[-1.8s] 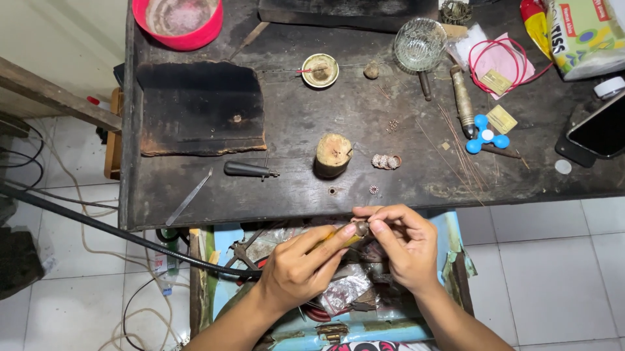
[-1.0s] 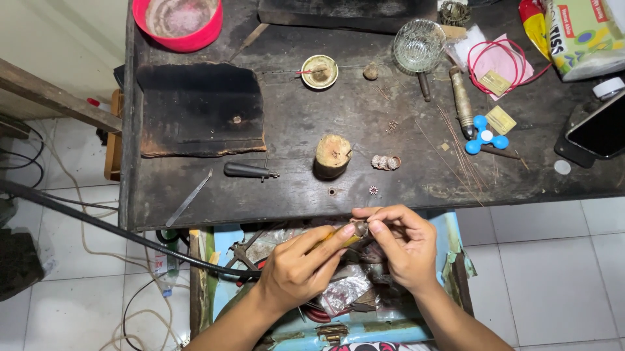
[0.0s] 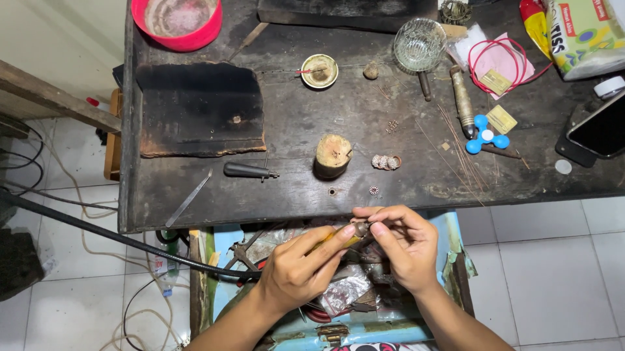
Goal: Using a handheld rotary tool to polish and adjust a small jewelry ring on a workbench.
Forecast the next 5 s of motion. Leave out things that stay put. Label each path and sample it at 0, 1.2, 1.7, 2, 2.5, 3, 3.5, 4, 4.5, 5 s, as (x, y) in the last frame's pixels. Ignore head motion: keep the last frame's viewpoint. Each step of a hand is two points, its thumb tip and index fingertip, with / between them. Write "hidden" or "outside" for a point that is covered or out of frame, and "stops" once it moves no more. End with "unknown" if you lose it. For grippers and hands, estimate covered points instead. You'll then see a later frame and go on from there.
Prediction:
left hand: (342, 245)/(349, 229) (341, 244)/(348, 229) (341, 243)/(346, 226) (340, 243)/(345, 227) (341, 244)/(347, 227) (340, 244)/(346, 228) (340, 244)/(346, 228) (341, 245)/(346, 227) (342, 245)/(348, 229) (261, 186)/(256, 164)
right hand: (376, 225)/(372, 223) (373, 227)/(369, 219) (359, 236)/(356, 217) (353, 239)/(354, 211) (353, 240)/(353, 213) (353, 240)/(353, 215) (353, 241)/(353, 215) (352, 241)/(352, 215) (365, 236)/(361, 216) (387, 234)/(376, 214)

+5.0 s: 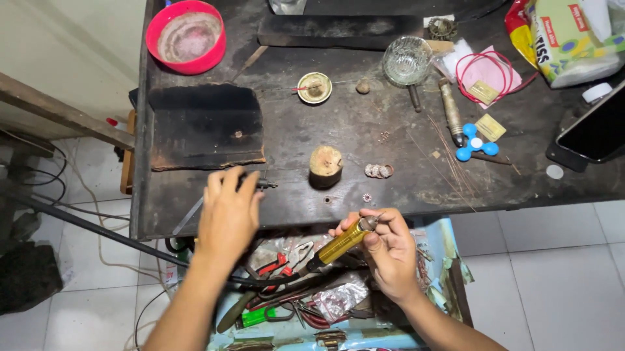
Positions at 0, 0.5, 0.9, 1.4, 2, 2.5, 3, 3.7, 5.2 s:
gold rotary tool handpiece with black flexible shaft: (341, 245) (355, 242) (351, 251) (351, 249) (352, 255) (353, 261) (355, 259) (356, 256) (358, 255)
black-handled chuck key: (251, 182) (341, 249) (348, 246) (348, 249) (344, 236) (340, 225) (350, 249) hidden hidden
left hand: (259, 194)/(255, 173) (338, 260)/(349, 238) (343, 256)/(343, 251) (345, 260)/(347, 252) (338, 282)/(362, 263) (343, 277)/(366, 252) (346, 271)/(339, 267) (348, 273)/(345, 267) (342, 277)/(344, 270)
right hand: (372, 235)/(363, 217) (373, 243)/(382, 241) (366, 248)/(375, 246) (360, 251)/(372, 251) (366, 254)/(357, 213) (375, 248)/(371, 233) (366, 255)/(376, 252) (363, 255)/(372, 251) (361, 260)/(372, 256)

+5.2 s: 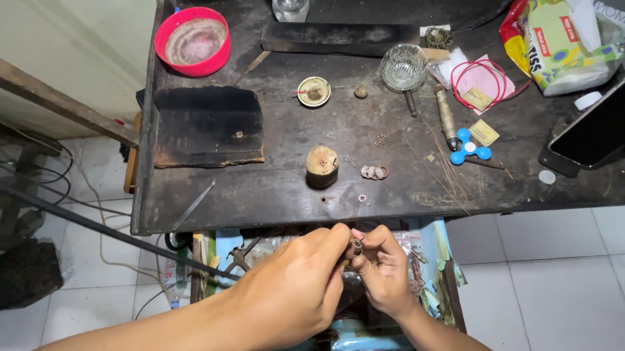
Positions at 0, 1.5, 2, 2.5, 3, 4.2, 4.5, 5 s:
gold rotary tool handpiece with black flexible shaft: (353, 253) (314, 246) (289, 243) (236, 222) (239, 217) (237, 214) (237, 212) (234, 209)
ring with flower-shaped cluster top: (380, 173) (380, 173) (380, 173) (380, 173) (380, 173) (380, 173) (375, 171) (386, 158)
left hand: (334, 271)/(337, 265) (309, 258)/(330, 231) (295, 254)/(301, 230) (242, 222)/(244, 206) (245, 216)/(246, 203) (247, 216)/(240, 200) (248, 213)/(244, 197) (246, 212)/(241, 195)
right hand: (355, 258)/(366, 255) (334, 246)/(331, 222) (352, 241)/(360, 204) (492, 238)/(482, 236) (450, 213)/(443, 213) (378, 192)/(381, 167) (365, 179)/(363, 156) (383, 163)/(383, 146)

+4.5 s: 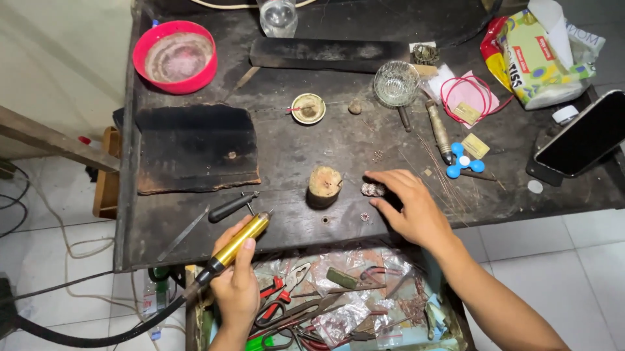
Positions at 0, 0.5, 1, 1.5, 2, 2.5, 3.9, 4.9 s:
gold rotary tool handpiece with black flexible shaft: (237, 243) (235, 241) (279, 194) (285, 196) (284, 196) (283, 196) (296, 192) (278, 190)
ring with flower-shaped cluster top: (378, 189) (389, 177) (328, 168) stops
left hand: (250, 243)/(243, 225) (249, 243)/(242, 225) (292, 192)/(282, 181) (299, 195)/(287, 184) (299, 195)/(289, 184) (299, 195)/(287, 184) (318, 190)/(304, 177) (290, 189)/(284, 179)
right hand: (370, 199)/(367, 175) (389, 183)/(388, 166) (327, 171)/(327, 155) (327, 173)/(328, 158) (327, 176)/(330, 163) (327, 174)/(330, 166) (326, 175)/(329, 173) (331, 174)/(333, 167)

